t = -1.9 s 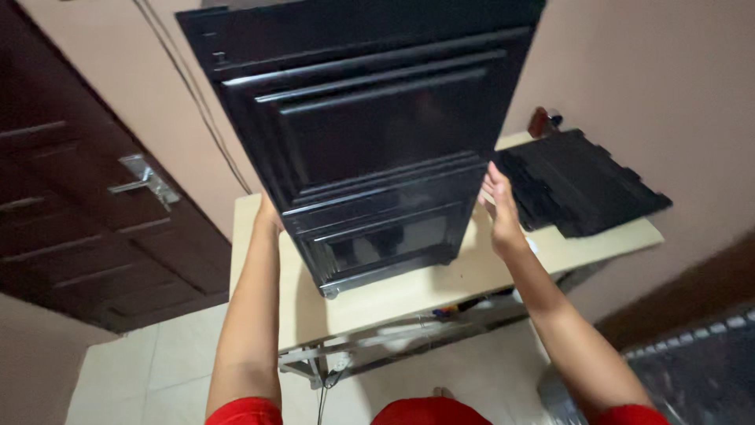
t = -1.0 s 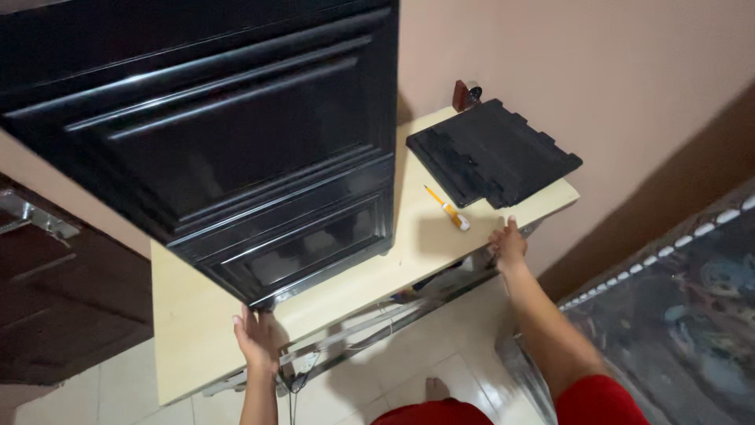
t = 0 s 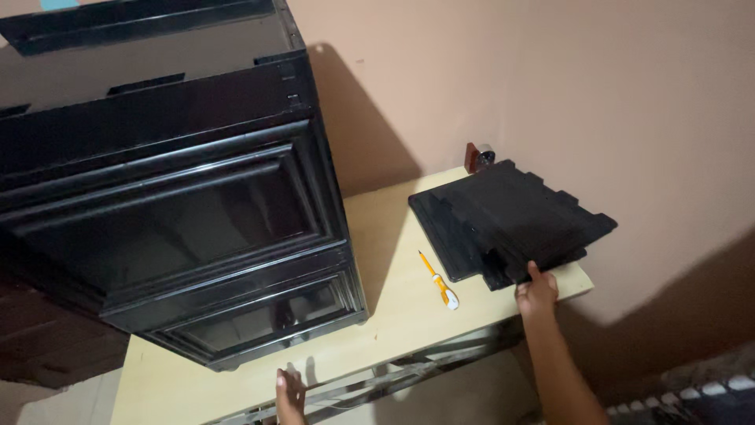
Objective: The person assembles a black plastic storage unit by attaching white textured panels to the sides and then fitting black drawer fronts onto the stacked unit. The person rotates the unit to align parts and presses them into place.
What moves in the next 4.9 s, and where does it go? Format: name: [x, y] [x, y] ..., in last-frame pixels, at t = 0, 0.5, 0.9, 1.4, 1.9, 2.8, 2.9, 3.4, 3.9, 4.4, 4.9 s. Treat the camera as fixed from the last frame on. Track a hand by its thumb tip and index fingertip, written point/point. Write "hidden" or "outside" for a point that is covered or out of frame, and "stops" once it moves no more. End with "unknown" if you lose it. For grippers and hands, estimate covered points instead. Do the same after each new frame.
black tabbed plastic panel: [525, 222] [510, 247] [494, 293] [368, 357] [253, 384] outside outside outside outside outside outside
left hand: [276, 368]/[278, 359] [297, 365]/[312, 346] [306, 364]/[304, 317] outside/[212, 385] outside outside outside outside outside outside outside
right hand: [532, 251]/[538, 262] [551, 336]/[552, 316] [552, 411]/[551, 368] outside/[494, 408] outside/[407, 408] outside outside [379, 381]/[369, 370] outside outside outside

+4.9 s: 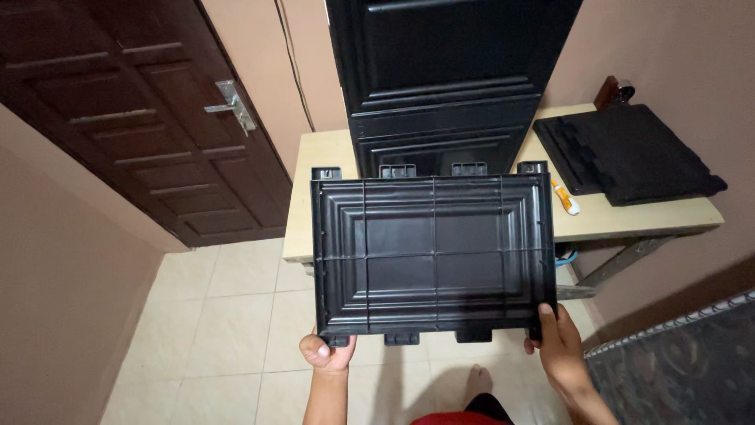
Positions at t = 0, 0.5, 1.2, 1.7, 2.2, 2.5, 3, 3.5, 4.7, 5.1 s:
black tabbed plastic panel: [434, 254] [434, 256] [439, 248] [498, 277] [516, 320] [554, 313] [592, 261] [611, 232] outside outside
left hand: [321, 351]/[337, 287] [319, 354]/[335, 291] [322, 337]/[333, 281] [360, 289]/[386, 269] [438, 275]/[457, 276] [468, 290]/[488, 274] [473, 289]/[496, 240] [495, 269]/[505, 212] outside outside
right hand: [546, 303]/[530, 317] [546, 304]/[538, 308] [545, 319]/[538, 300] [567, 353]/[565, 316] [603, 408]/[584, 368] [618, 424]/[600, 400] [619, 418]/[598, 385] [667, 385]/[742, 390] outside outside

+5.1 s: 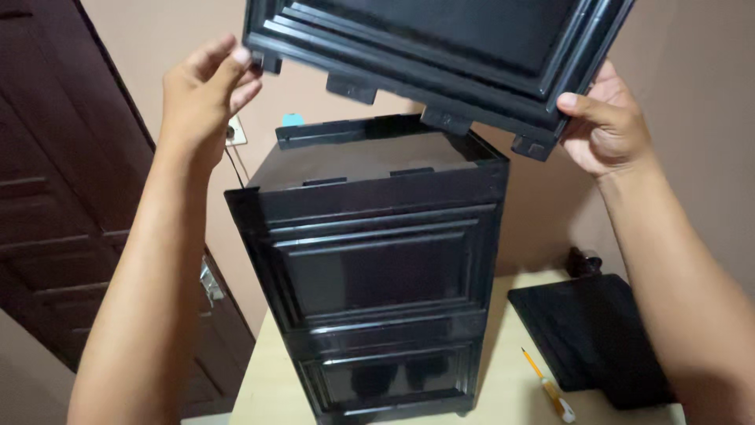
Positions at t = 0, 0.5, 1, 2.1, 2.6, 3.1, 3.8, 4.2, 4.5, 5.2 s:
black tabbed plastic panel: [436, 35] [365, 52] [359, 64] [378, 87] [379, 77] [362, 77] [359, 80] [353, 79] stops
left hand: [240, 54]/[234, 37] [214, 146]/[220, 135] [214, 167]/[219, 154] [233, 195]/[235, 178] [237, 180]/[250, 174] [226, 183]/[243, 182] [224, 184]/[239, 189] [220, 182]/[235, 192] [219, 184]/[234, 191] [213, 185]/[228, 195]
right hand: [560, 100]/[564, 60] [510, 108]/[505, 56] [501, 116]/[496, 67] [521, 144]/[511, 130] [529, 158]/[517, 158] [516, 158]/[506, 158] [513, 160]/[508, 165] [512, 159]/[511, 166] [512, 158]/[512, 172] [495, 173]/[494, 158]

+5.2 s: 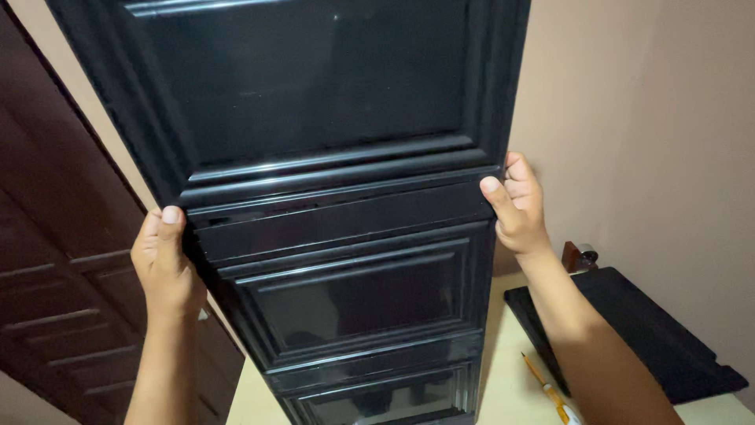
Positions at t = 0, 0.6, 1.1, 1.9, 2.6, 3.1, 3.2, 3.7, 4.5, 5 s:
black tabbed plastic panel: [319, 85] [313, 95] [343, 100] [297, 97] [278, 110] [282, 113] [281, 113] [292, 113] [329, 101] [319, 97]
left hand: [169, 214]/[189, 223] [158, 207]/[183, 227] [167, 213]/[197, 199] [179, 196]/[216, 194] [180, 199]/[219, 197] [185, 200]/[222, 203] [188, 202]/[220, 202] [212, 207]/[217, 203] [316, 228]/[284, 198] [336, 222]/[296, 210]
right hand: [488, 181]/[486, 163] [516, 148]/[485, 167] [530, 159]/[515, 167] [240, 213]/[219, 190] [239, 207]/[225, 196] [238, 208]/[230, 199] [238, 208]/[229, 200] [247, 222]/[231, 201] [417, 200]/[439, 184] [420, 207]/[439, 190]

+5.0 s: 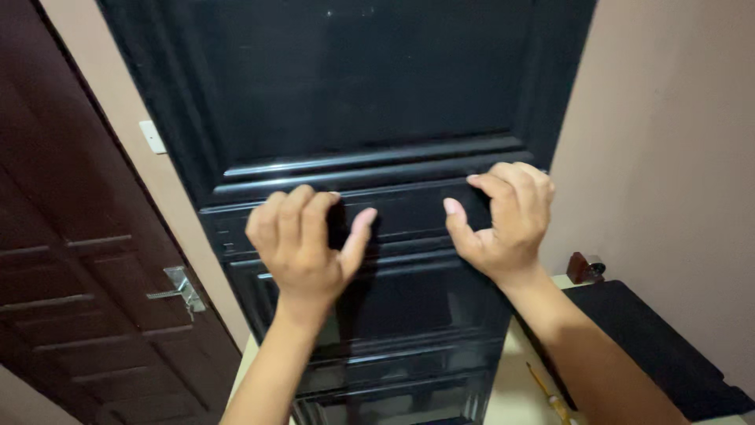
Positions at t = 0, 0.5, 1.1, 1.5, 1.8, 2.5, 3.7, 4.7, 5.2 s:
black plastic storage unit: [389, 307] [389, 307] [379, 300] [381, 300] [384, 307] [418, 301] [410, 298] [386, 309] [377, 282]
black tabbed plastic panel: [360, 80] [339, 76] [342, 79] [372, 80] [384, 80] [335, 75] [269, 64] [246, 57] [227, 44]
left hand: [369, 210]/[330, 196] [218, 200]/[176, 173] [235, 222]/[179, 199] [399, 337]/[292, 324] [397, 340]/[293, 319] [343, 323]/[279, 259] [400, 366]/[335, 345] [280, 308]/[291, 298] [330, 341]/[257, 339]
right hand: [452, 199]/[475, 183] [509, 177]/[512, 150] [512, 171]/[502, 149] [532, 159]/[500, 142] [523, 177]/[509, 152] [404, 239]/[456, 238] [553, 138]/[510, 146] [530, 224]/[494, 228] [531, 166]/[504, 171]

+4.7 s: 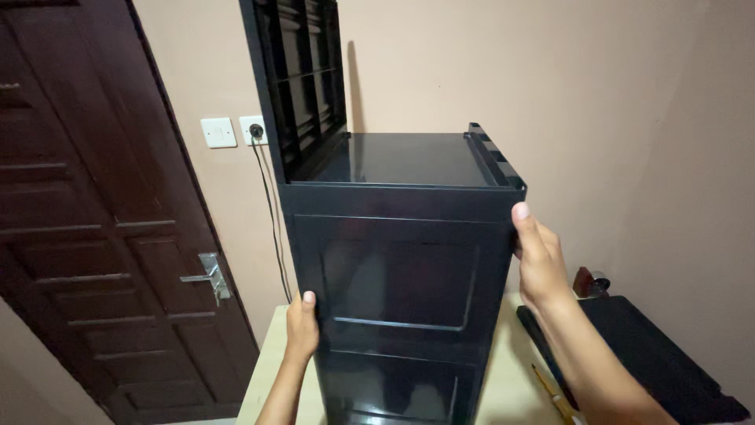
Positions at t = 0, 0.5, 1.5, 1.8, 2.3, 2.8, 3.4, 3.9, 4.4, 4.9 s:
black plastic storage unit: [401, 289] [395, 266] [388, 254] [398, 263] [386, 266] [378, 264] stops
black tabbed plastic panel: [301, 77] [286, 67] [285, 63] [326, 56] [369, 51] [371, 117] [371, 117] [371, 117] [371, 117] hidden
black tabbed plastic panel: [649, 360] [649, 360] [649, 360] [649, 360] [649, 360] [649, 360] [660, 353] [672, 368] [680, 405] outside
left hand: [307, 291]/[315, 287] [350, 321]/[286, 315] [326, 313]/[300, 305] [299, 290]/[300, 276] [304, 271]/[320, 272] [264, 324]/[286, 309] [300, 410]/[307, 407] outside outside outside/[414, 416]
right hand: [524, 210]/[496, 218] [530, 173]/[508, 180] [529, 190]/[491, 199] [563, 219]/[514, 222] [568, 267]/[519, 246] [588, 338]/[583, 345] [670, 408]/[671, 420] outside/[688, 421] outside outside

